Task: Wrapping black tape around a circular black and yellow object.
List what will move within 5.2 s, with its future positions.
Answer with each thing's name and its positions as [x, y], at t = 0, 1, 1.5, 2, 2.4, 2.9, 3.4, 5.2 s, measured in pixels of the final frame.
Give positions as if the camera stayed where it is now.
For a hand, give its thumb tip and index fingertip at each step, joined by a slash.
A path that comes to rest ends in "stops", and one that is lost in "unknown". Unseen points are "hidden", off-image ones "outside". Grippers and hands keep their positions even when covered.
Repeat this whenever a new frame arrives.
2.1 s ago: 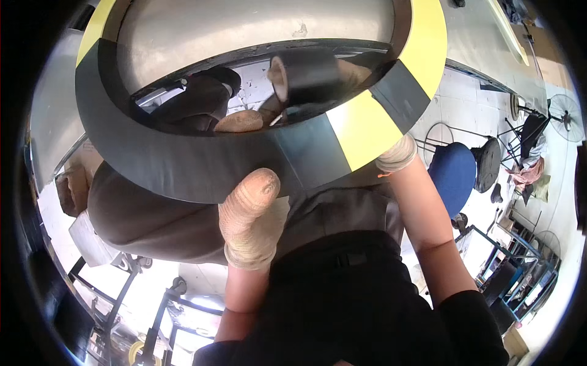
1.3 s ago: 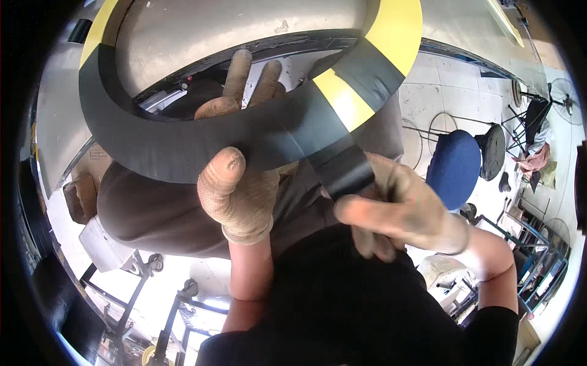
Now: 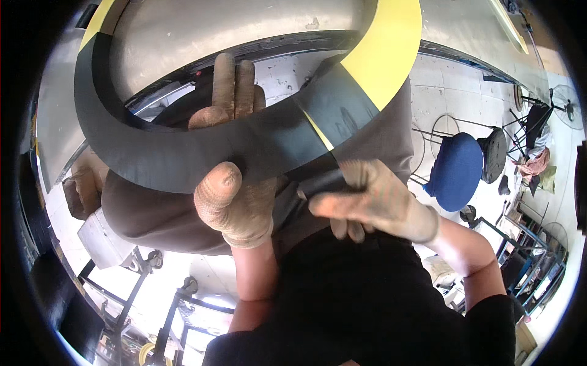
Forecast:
black and yellow ring: [249, 146] [238, 143] [254, 136] [214, 177] [237, 159] [237, 152] [227, 170] [225, 164]
black tape roll: [323, 183] [360, 184] [283, 62] [258, 114] [309, 164] [269, 78] [218, 107] [263, 108]
left hand: [222, 180]/[221, 104] [262, 165]/[239, 86] [263, 165]/[247, 95] [213, 208]/[212, 142] [209, 187]/[209, 106] [243, 177]/[233, 107] [179, 200]/[197, 130] [216, 188]/[208, 120]
right hand: [308, 202]/[311, 195] [338, 207]/[321, 168] [339, 97]/[329, 69] [307, 108]/[253, 137] [307, 182]/[307, 155] [385, 86]/[345, 51] [381, 121]/[336, 139] [286, 152]/[282, 127]

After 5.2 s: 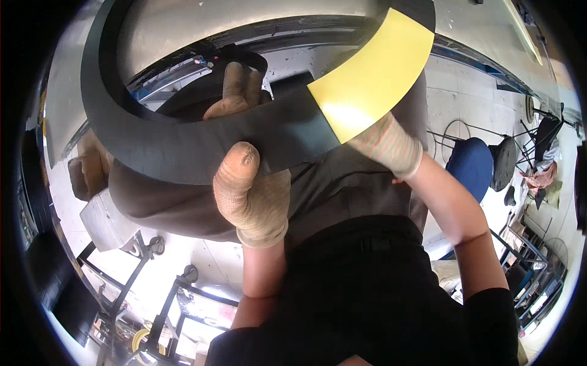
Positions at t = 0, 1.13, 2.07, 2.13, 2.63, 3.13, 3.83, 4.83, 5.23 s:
black and yellow ring: [257, 133] [257, 113] [245, 137] [263, 129] [260, 135] [264, 140] [256, 146] [243, 124] [237, 120]
black tape roll: [293, 87] hidden [354, 194] [354, 189] [295, 70] [289, 69] [276, 77] [270, 64] [267, 58]
left hand: [247, 154]/[240, 89] [248, 142]/[236, 70] [265, 148]/[248, 95] [273, 159]/[245, 84] [264, 163]/[249, 95] [304, 146]/[285, 72] [247, 188]/[228, 108] [232, 157]/[218, 74] [248, 141]/[235, 76]
right hand: [313, 134]/[311, 108] [305, 135]/[307, 122] [359, 217]/[339, 191] [362, 223]/[351, 212] [399, 97]/[372, 78] [368, 96]/[316, 37] [327, 84]/[312, 59] [296, 129]/[294, 104] [361, 104]/[335, 66]

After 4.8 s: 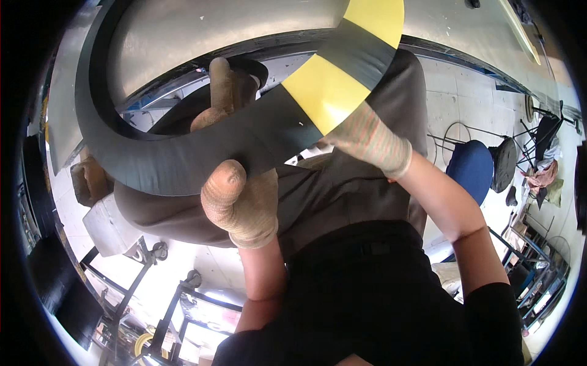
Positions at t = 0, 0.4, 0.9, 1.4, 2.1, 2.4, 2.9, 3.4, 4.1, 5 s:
black and yellow ring: [243, 142] [237, 137] [269, 151] [251, 139] [280, 130] [231, 131] [297, 133] [258, 140] [290, 127] [294, 145]
black tape roll: [267, 78] [264, 72] [259, 89] [251, 80] [239, 70] [237, 73] [283, 69] [280, 61] [308, 72] [306, 97]
left hand: [234, 175]/[217, 92] [249, 159]/[234, 92] [253, 177]/[242, 115] [238, 158]/[211, 99] [223, 156]/[253, 86] [234, 153]/[238, 87] [264, 146]/[262, 71] [290, 153]/[274, 89] [300, 156]/[285, 91] [292, 170]/[273, 100]
right hand: [295, 141]/[292, 116] [357, 116]/[331, 78] [420, 67]/[377, 58] [422, 122]/[392, 87] [397, 110]/[369, 100] [383, 133]/[370, 117] [406, 128]/[381, 126] [326, 21]/[260, 60] [368, 114]/[357, 82] [326, 139]/[319, 113]

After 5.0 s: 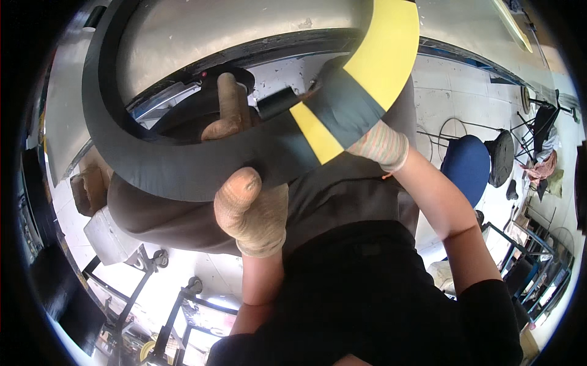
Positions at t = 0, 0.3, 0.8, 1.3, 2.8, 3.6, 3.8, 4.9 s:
black and yellow ring: [252, 154] [244, 165] [237, 162] [244, 168] [247, 147] [235, 149] [237, 160] [235, 168]
black tape roll: [278, 103] [253, 101] [241, 99] [274, 85] [273, 69] [323, 183] [247, 93] [268, 106]
left hand: [248, 179]/[233, 111] [227, 191]/[223, 120] [261, 200]/[241, 106] [219, 206]/[220, 120] [242, 176]/[229, 101] [230, 180]/[214, 104] [222, 190]/[210, 121] [218, 199]/[208, 121]
right hand: [300, 144]/[292, 118] [314, 124]/[282, 93] [298, 123]/[280, 114] [301, 123]/[286, 87] [355, 102]/[330, 72] [320, 208]/[324, 205] [284, 109]/[268, 92] [289, 141]/[277, 116]

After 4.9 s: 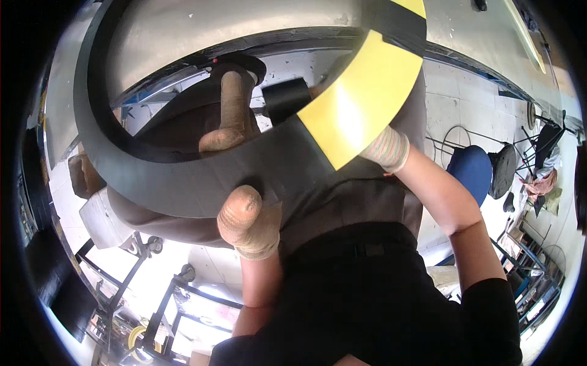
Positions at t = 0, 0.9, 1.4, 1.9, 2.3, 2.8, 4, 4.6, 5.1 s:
black and yellow ring: [255, 165] [242, 168] [257, 163] [250, 162] [294, 147] [282, 124] [293, 125] [300, 142] [302, 142]
black tape roll: [286, 99] [375, 163] [287, 77] [289, 69] [345, 82] [334, 48] [341, 55] [336, 84] [349, 72]
left hand: [236, 198]/[226, 110] [267, 185]/[242, 113] [264, 204]/[230, 114] [306, 172]/[262, 100] [311, 185]/[287, 102] [325, 152]/[307, 71] [352, 130]/[321, 76] [330, 166]/[289, 102] [328, 168]/[297, 97]
right hand: [305, 138]/[295, 111] [373, 209]/[348, 150] [331, 117]/[310, 71] [397, 51]/[362, 38] [445, 106]/[402, 102] [415, 2]/[331, 61] [423, 49]/[364, 38] [355, 125]/[350, 95] [490, 129]/[422, 107]

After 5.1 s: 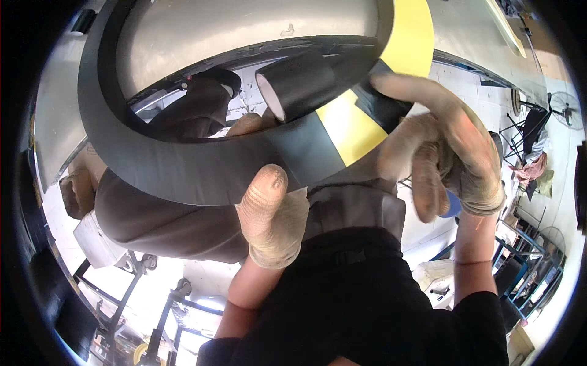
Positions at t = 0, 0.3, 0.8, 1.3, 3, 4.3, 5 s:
black and yellow ring: [257, 156] [250, 154] [264, 161] [253, 167] [186, 181] [233, 168] [246, 166]
black tape roll: [295, 84] [347, 113] [299, 82] [294, 85] [238, 116] hidden [277, 89]
left hand: [275, 179]/[254, 113] [267, 172]/[252, 113] [271, 194]/[252, 118] [314, 176]/[272, 93] [215, 194]/[210, 121] [262, 188]/[242, 110] [251, 201]/[235, 126]
right hand: [442, 119]/[374, 107] [417, 153]/[339, 81] [329, 106]/[315, 86] [460, 82]/[379, 98] [244, 96]/[226, 141] [354, 144]/[293, 85] [335, 110]/[316, 78]

